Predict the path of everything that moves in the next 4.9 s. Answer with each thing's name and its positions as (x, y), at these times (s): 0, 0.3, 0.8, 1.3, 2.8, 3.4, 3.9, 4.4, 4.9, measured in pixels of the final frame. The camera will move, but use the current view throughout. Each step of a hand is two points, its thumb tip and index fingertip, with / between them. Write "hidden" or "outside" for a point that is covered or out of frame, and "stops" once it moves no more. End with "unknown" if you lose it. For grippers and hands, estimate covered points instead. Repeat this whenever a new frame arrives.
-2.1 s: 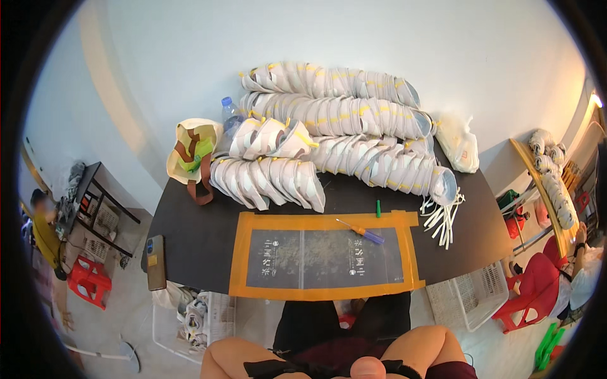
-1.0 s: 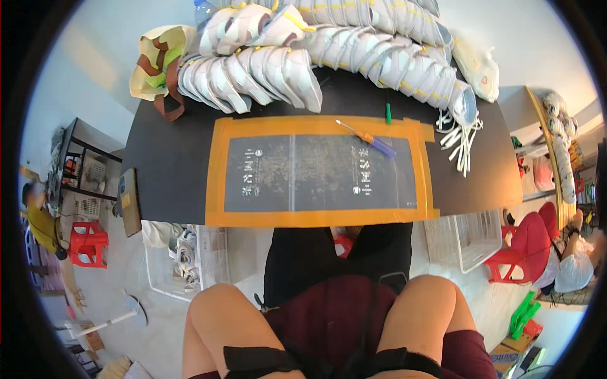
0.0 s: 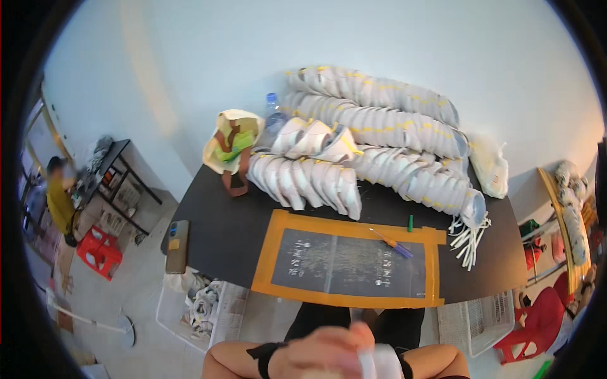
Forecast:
white tissue: (377, 363) (284, 289) hidden hidden hidden hidden hidden hidden hidden
awl with orange and purple handle: (393, 244) (393, 244) (393, 244) (393, 244) (419, 281) (380, 290) (386, 268) (395, 276) (394, 275)
white and pink shoe upper: hidden hidden hidden hidden (348, 267) (360, 281) (368, 268) (365, 247) (375, 252)
left hand: outside/(343, 363) (275, 292)/(281, 286) (227, 165)/(225, 166) (222, 172)/(222, 166) (328, 255)/(331, 244) (347, 274)/(353, 261) (368, 270)/(373, 263) (360, 256)/(363, 249) (370, 261)/(368, 255)
right hand: (324, 374)/(341, 345) (298, 347)/(293, 295) (333, 334)/(325, 316) (379, 291)/(379, 276) (405, 289)/(400, 275) (369, 294)/(383, 254) (378, 269)/(384, 248) (389, 279)/(388, 265) (387, 282)/(387, 270)

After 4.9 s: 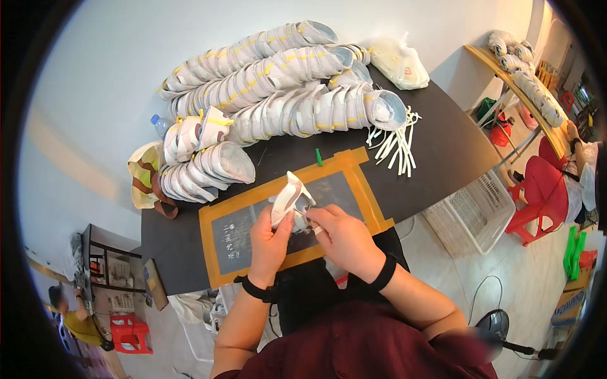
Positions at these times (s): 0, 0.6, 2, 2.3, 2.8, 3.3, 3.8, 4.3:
awl with orange and purple handle: (312, 220) hidden (336, 182) (305, 216) (305, 216) (305, 208) (286, 227) (288, 225)
white and pink shoe upper: (292, 203) (296, 208) (283, 215) (279, 221) (282, 220) (248, 191) (266, 203) (265, 207)
white shoelace: hidden hidden (374, 170) (347, 196) (344, 195) (275, 201) (309, 191) (297, 191)
left hand: (290, 214)/(290, 208) (300, 235)/(301, 224) (275, 225)/(276, 216) (279, 231)/(280, 220) (287, 231)/(285, 223) (250, 202)/(247, 200) (271, 208)/(269, 203) (271, 215)/(270, 210)
right hand: (318, 228)/(314, 216) (322, 239)/(316, 228) (330, 189)/(329, 184) (293, 226)/(295, 221) (297, 226)/(297, 220) (309, 215)/(306, 208) (293, 231)/(281, 213) (296, 228)/(284, 215)

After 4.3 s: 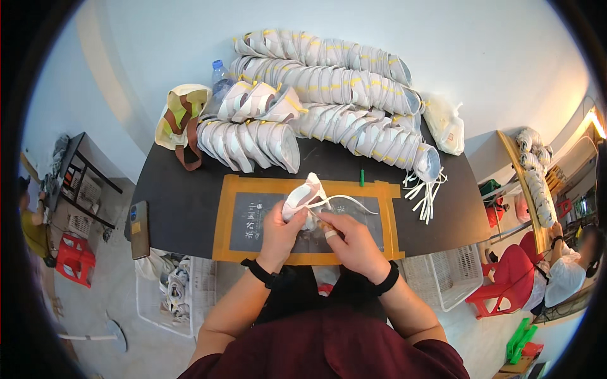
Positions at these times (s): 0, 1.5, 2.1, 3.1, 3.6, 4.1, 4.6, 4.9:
awl with orange and purple handle: (324, 226) hidden hidden hidden hidden (340, 221) (335, 239) (333, 246)
white and pink shoe upper: (303, 201) (311, 207) (315, 206) (312, 207) (314, 209) (321, 231) (315, 243) (316, 241)
white shoelace: (339, 198) (323, 208) hidden hidden (317, 226) hidden hidden hidden
left hand: (305, 210)/(304, 205) (307, 213)/(308, 209) (308, 214)/(307, 209) (303, 216)/(305, 209) (309, 216)/(307, 212) (310, 252)/(317, 244) (301, 264)/(314, 258) (302, 260)/(316, 258)
right hand: (328, 231)/(321, 215) (333, 231)/(320, 217) (324, 218)/(324, 220) (319, 220)/(320, 215) (328, 233)/(329, 229) (331, 221)/(331, 208) (333, 247)/(329, 241) (333, 254)/(325, 246)

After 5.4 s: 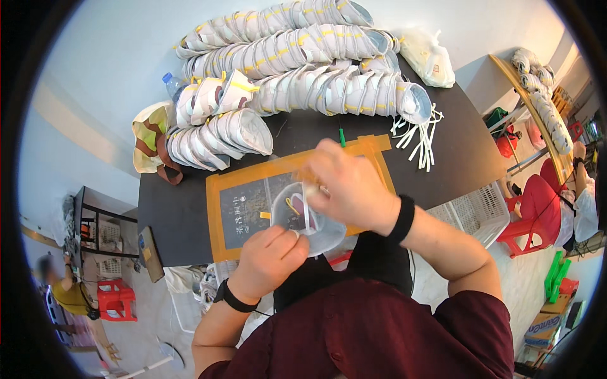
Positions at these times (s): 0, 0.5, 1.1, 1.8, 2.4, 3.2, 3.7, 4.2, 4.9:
awl with orange and purple handle: (311, 180) (349, 175) (315, 216) (290, 222) (295, 218) (309, 208) (312, 200) (326, 194) (328, 200)
white and pink shoe upper: (305, 219) (287, 200) (278, 208) (272, 210) (271, 210) (283, 218) (278, 220) stops
white shoelace: (306, 210) (271, 213) (267, 251) (270, 234) (283, 237) (286, 218) (280, 221) (282, 219) (286, 220)
left hand: (296, 251)/(303, 241) (280, 237)/(287, 219) (270, 213)/(275, 204) (262, 216)/(265, 204) (257, 219)/(265, 208) (273, 226)/(275, 215) (262, 222)/(264, 213) (256, 223)/(259, 208) (256, 222)/(258, 209)
right hand: (311, 189)/(314, 176) (327, 195)/(325, 192) (308, 218)/(299, 205) (292, 227)/(290, 215) (290, 223)/(281, 207) (294, 219)/(294, 218) (304, 209)/(311, 203) (308, 206)/(303, 205) (310, 210)/(308, 211)

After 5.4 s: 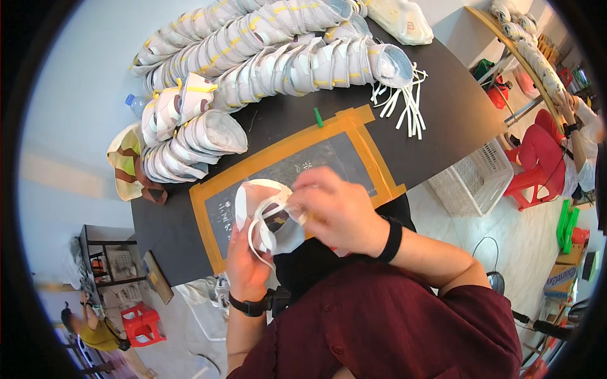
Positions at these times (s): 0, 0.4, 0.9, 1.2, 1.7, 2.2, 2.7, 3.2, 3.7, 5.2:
awl with orange and purple handle: (302, 214) (286, 221) (289, 227) (288, 224) (326, 181) (326, 190) (339, 171) (300, 218) (301, 205) (319, 208)
white and pink shoe upper: (268, 216) (278, 212) (280, 212) (278, 212) (275, 212) (270, 216) (262, 217) (263, 225) (258, 239) (283, 219)
white shoelace: (263, 216) (273, 225) (273, 233) (271, 230) (276, 213) (274, 217) (264, 221) (265, 231) (273, 243) (318, 202)
left hand: (244, 222)/(248, 211) (267, 216)/(269, 204) (267, 216)/(269, 200) (262, 217)/(266, 204) (256, 221)/(254, 204) (240, 228)/(248, 210) (241, 225)/(241, 206) (249, 234)/(256, 231) (237, 229)/(248, 233) (259, 213)/(274, 189)
right hand: (300, 213)/(300, 202) (294, 218)/(288, 208) (294, 225)/(293, 216) (294, 225)/(290, 215) (302, 191)/(309, 195) (306, 202)/(305, 204) (310, 184)/(312, 180) (295, 230)/(289, 219) (278, 225)/(273, 217) (304, 237)/(300, 226)

